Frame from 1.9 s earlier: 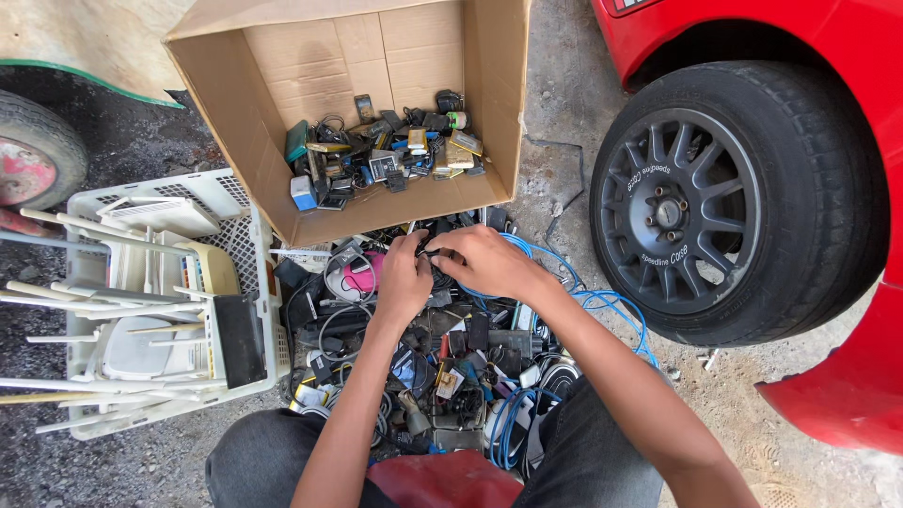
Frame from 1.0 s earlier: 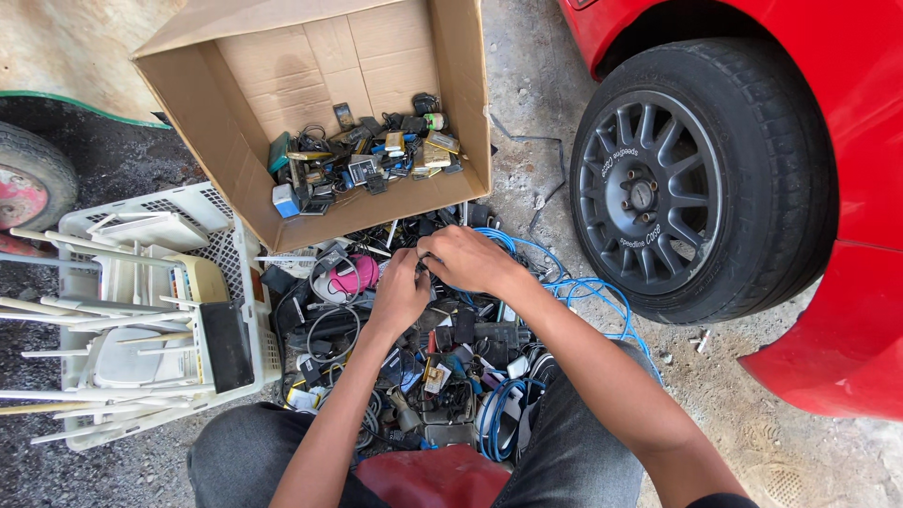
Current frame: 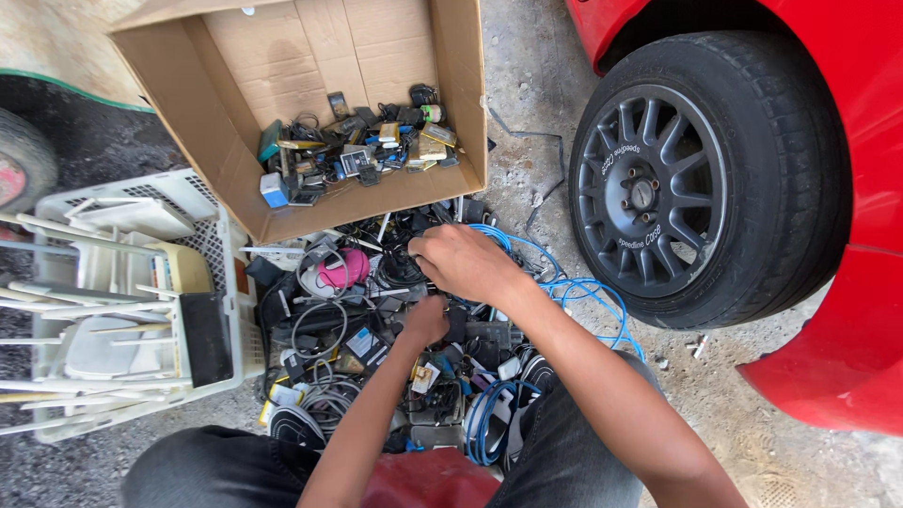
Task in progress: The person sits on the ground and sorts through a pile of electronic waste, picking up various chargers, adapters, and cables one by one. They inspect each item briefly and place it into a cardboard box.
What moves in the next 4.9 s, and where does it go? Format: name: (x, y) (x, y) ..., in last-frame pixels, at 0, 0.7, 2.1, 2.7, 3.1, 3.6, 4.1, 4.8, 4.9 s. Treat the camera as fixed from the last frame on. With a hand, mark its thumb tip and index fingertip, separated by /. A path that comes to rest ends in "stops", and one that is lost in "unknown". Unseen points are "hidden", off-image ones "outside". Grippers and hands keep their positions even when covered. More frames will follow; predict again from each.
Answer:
flat dark gray phone battery: hidden hidden (386, 310) (332, 327) (341, 278) (327, 252) (341, 273) (346, 257) (343, 253)
left hand: (440, 314)/(441, 319) (457, 320)/(459, 317) (361, 334)/(371, 299) (314, 345)/(324, 304) (321, 291)/(333, 262) (318, 272)/(327, 257) (318, 284)/(331, 251) (333, 285)/(310, 237) (327, 283)/(303, 233)
right hand: (423, 255)/(412, 249) (434, 252)/(426, 247) (409, 318)/(391, 302) (331, 344)/(303, 325) (354, 298)/(332, 268) (377, 284)/(344, 254) (382, 273)/(354, 222) (382, 262)/(364, 214) (381, 262)/(363, 213)

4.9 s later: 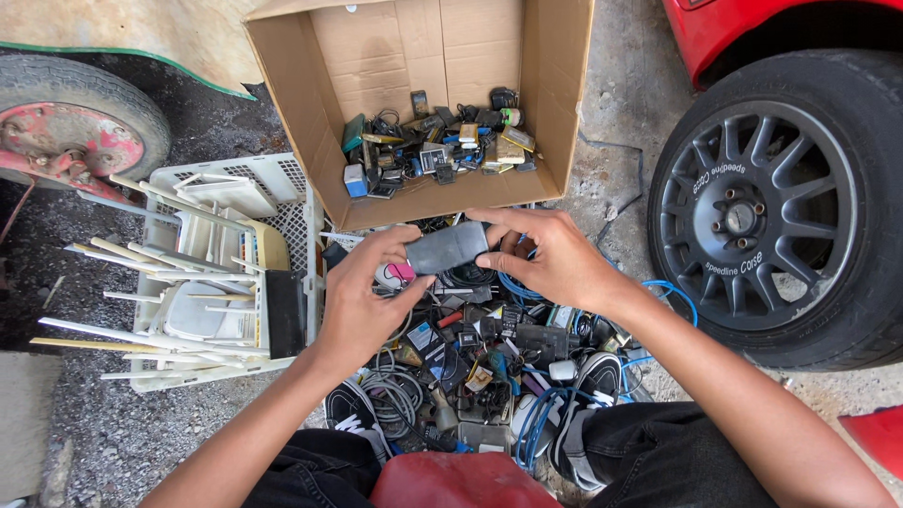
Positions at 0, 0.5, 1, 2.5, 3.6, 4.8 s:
flat dark gray phone battery: (446, 248) (448, 228) (443, 238) (441, 236) (442, 256) (418, 170)
left hand: (427, 277)/(415, 225) (425, 256)/(408, 205) (409, 246)/(410, 232) (401, 240)/(408, 252) (409, 253)/(416, 259) (392, 223)/(391, 223)
right hand: (480, 261)/(468, 211) (494, 243)/(478, 191) (476, 228)/(461, 221) (488, 229)/(473, 218) (475, 254)/(466, 240) (431, 186)/(428, 186)

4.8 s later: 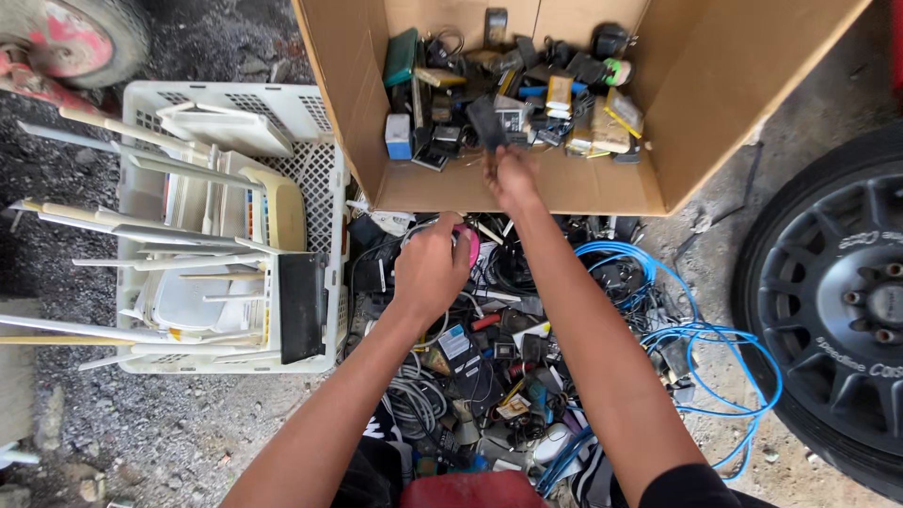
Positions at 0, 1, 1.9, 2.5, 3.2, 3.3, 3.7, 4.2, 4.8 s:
red cylindrical battery: (485, 322) (485, 322) hidden hidden (550, 341) (564, 372) outside outside outside
left hand: (463, 234)/(459, 227) (446, 331)/(455, 303) (496, 329)/(495, 332) (490, 318)/(489, 320) (532, 343)/(536, 330) (534, 355)/(539, 343) (615, 500)/(655, 489) outside outside
right hand: (501, 149)/(496, 147) (521, 330)/(502, 327) (629, 488)/(605, 483) (577, 301)/(568, 291) (605, 351)/(588, 330) (620, 376)/(599, 347) outside outside outside

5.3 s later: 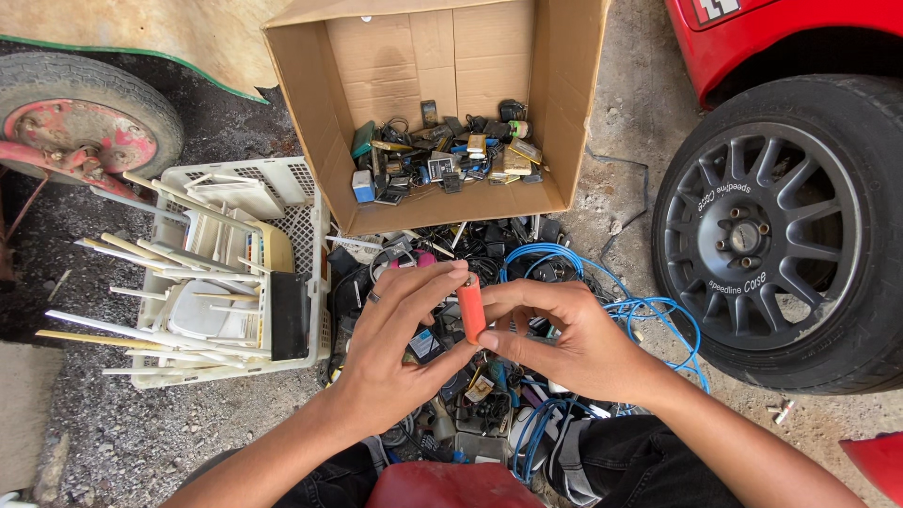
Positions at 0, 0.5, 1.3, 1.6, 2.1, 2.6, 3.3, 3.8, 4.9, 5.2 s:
red cylindrical battery: (471, 309) (474, 313) (475, 313) (466, 314) (476, 311) (462, 306) (461, 308) (459, 291) (471, 295) (471, 284)
left hand: (481, 336)/(463, 277) (480, 338)/(471, 287) (483, 340)/(473, 284) (473, 337)/(465, 286) (483, 338)/(475, 278) (467, 331)/(460, 277) (467, 329)/(456, 279) (471, 337)/(448, 250) (481, 319)/(471, 264) (467, 309)/(460, 276)
right hand: (481, 338)/(461, 314) (479, 344)/(465, 318) (477, 341)/(465, 319) (465, 340)/(455, 321) (476, 339)/(463, 318) (462, 336)/(445, 313) (460, 337)/(446, 318) (468, 326)/(442, 290) (468, 310)/(459, 291) (486, 298)/(478, 261)

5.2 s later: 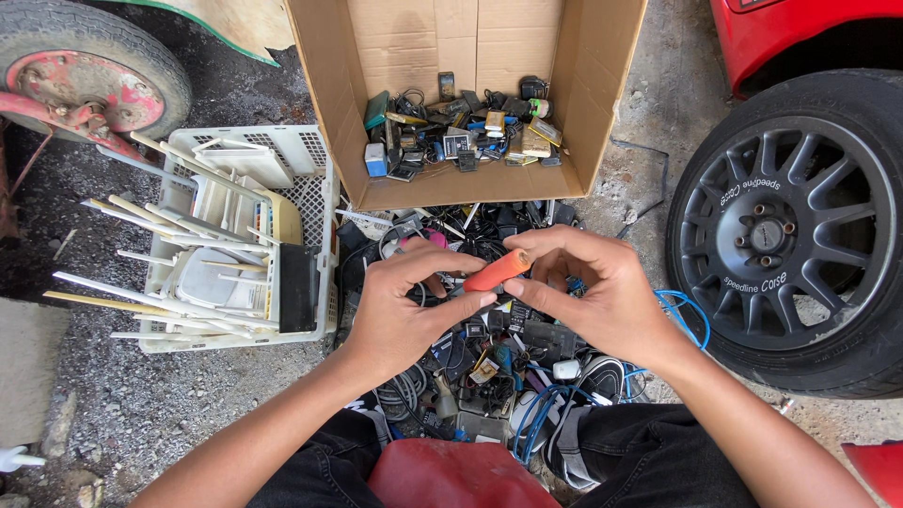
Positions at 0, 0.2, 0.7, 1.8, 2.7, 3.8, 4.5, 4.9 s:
red cylindrical battery: (497, 271) (492, 271) (485, 287) (442, 194) (440, 165) stops
left hand: (491, 296)/(486, 262) (477, 279)/(478, 261) (489, 289)/(488, 276) (439, 317)/(445, 287) (415, 264)/(414, 256) (442, 298)/(442, 299) (453, 309)/(459, 306) (488, 245)/(488, 231)
right hand: (512, 286)/(506, 247) (515, 282)/(506, 237) (477, 312)/(473, 305) (434, 196)/(438, 203) (443, 222)/(439, 220) (546, 282)/(533, 286) (534, 274)/(539, 277) (547, 268)/(541, 258)

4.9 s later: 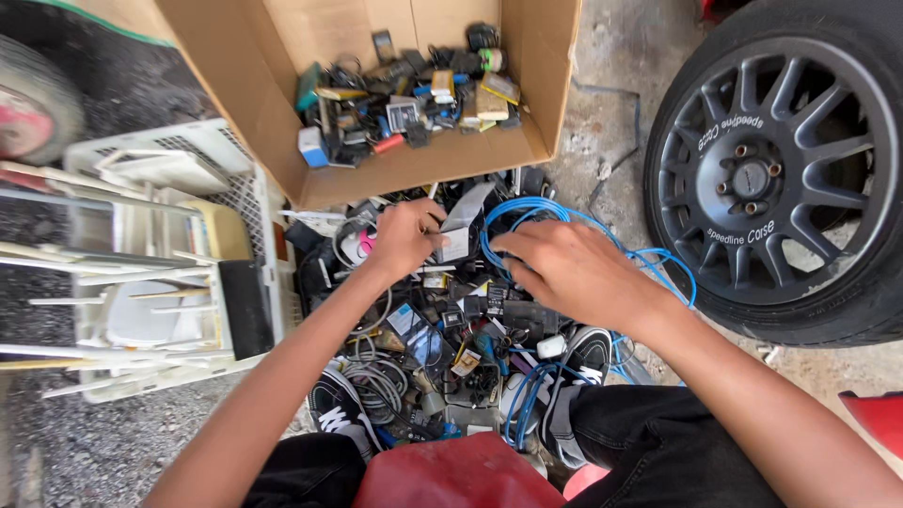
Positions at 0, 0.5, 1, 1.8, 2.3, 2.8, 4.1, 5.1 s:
white rectangular phone battery: (451, 246) (478, 359) (460, 405) (435, 427) (434, 447) (454, 407) (424, 435) (423, 418)
gray plastic film strip: (468, 206) (444, 208) (509, 367) (509, 367) hidden hidden hidden hidden
left hand: (450, 232)/(448, 216) (436, 272)/(421, 236) (470, 355)/(446, 249) (446, 352)/(439, 307) (462, 370)/(436, 303) (453, 377)/(422, 252) (446, 354)/(427, 269) (439, 352)/(434, 269)
right hand: (509, 267)/(502, 255) (483, 289)/(472, 256) (489, 295)/(471, 269) (474, 319)/(457, 294) (481, 306)/(459, 283) (500, 275)/(484, 298) (483, 357)/(453, 265) (491, 347)/(460, 266)

